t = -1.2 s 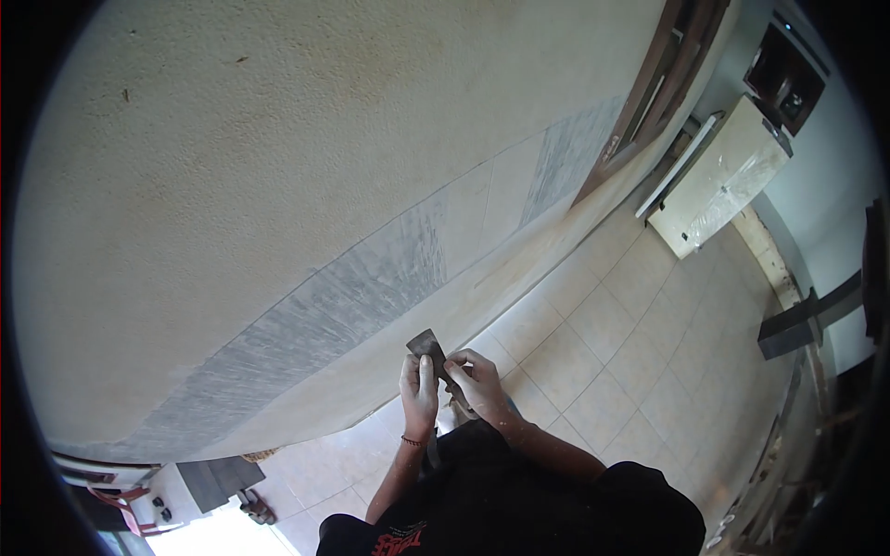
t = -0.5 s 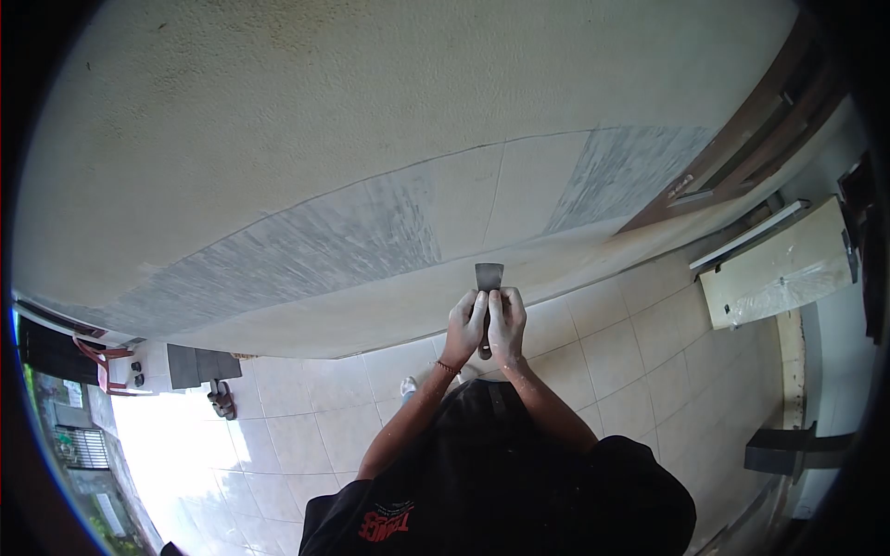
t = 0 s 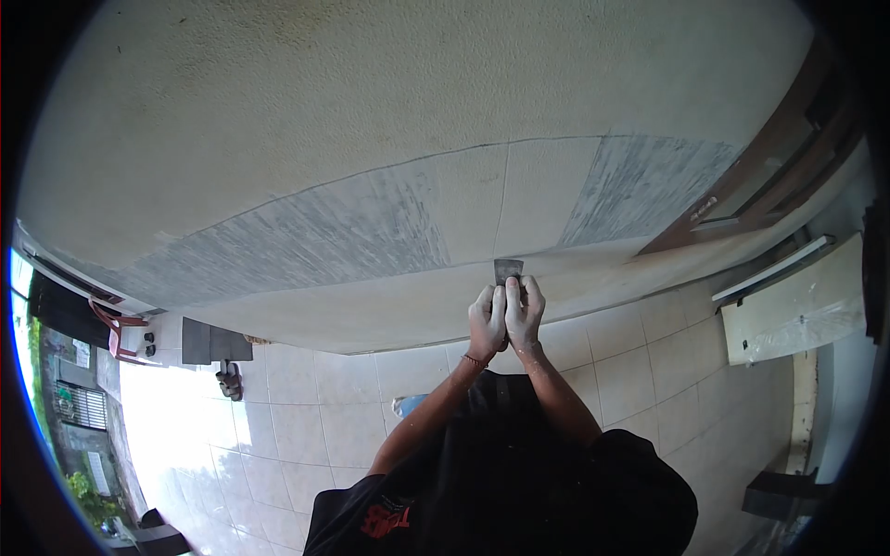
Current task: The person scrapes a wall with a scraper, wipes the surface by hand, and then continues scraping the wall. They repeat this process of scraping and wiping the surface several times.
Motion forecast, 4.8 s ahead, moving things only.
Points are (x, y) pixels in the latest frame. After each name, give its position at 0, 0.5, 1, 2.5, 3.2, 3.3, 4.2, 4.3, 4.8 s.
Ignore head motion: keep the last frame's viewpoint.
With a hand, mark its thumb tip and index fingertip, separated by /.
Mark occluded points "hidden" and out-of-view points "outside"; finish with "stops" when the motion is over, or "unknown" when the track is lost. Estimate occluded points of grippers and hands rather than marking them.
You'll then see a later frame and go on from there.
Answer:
left hand: (500, 289)/(502, 304) (498, 286)/(500, 301) (501, 277)/(503, 292) (498, 284)/(506, 298) (496, 277)/(500, 290) (497, 278)/(500, 292) (498, 266)/(499, 284) stops
right hand: (512, 280)/(513, 294) (510, 275)/(513, 292) (514, 264)/(517, 285) (511, 269)/(514, 291) (506, 264)/(500, 273) (506, 266)/(500, 274) (510, 253)/(502, 268) (508, 258)/(501, 274) (510, 249)/(502, 267)

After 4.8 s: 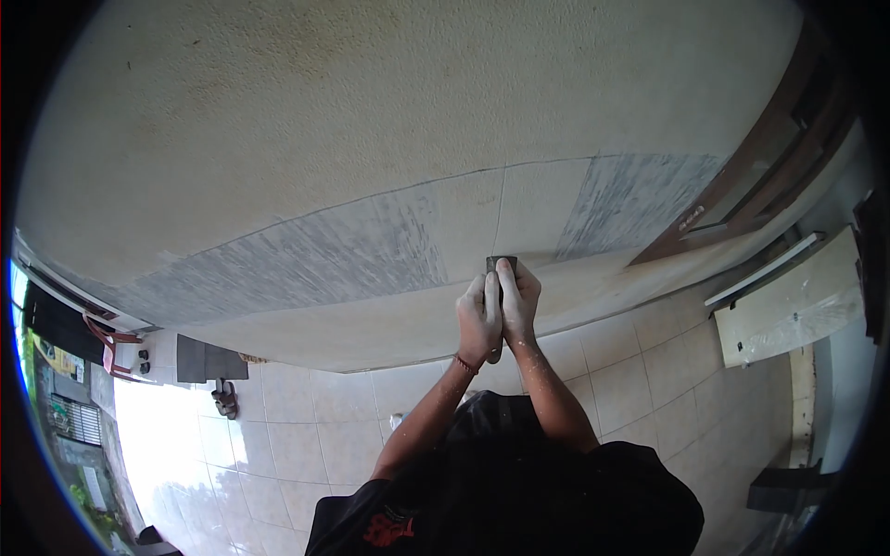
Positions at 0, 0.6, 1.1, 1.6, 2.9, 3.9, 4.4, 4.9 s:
metal scraper: (499, 302) (501, 303) (503, 299) (507, 295) (513, 263) (519, 251) (517, 275) (519, 245)
left hand: (491, 282)/(493, 298) (494, 279)/(497, 292) (495, 270)/(498, 285) (497, 263)/(501, 277) (504, 228)/(511, 248) (506, 216)/(514, 232) (507, 224)/(511, 239) (507, 208)/(514, 227)
right hand: (503, 265)/(496, 283) (504, 263)/(496, 280) (507, 254)/(498, 272) (511, 246)/(502, 265) (519, 210)/(508, 234) (522, 190)/(511, 221) (519, 202)/(507, 228) (524, 188)/(511, 214)

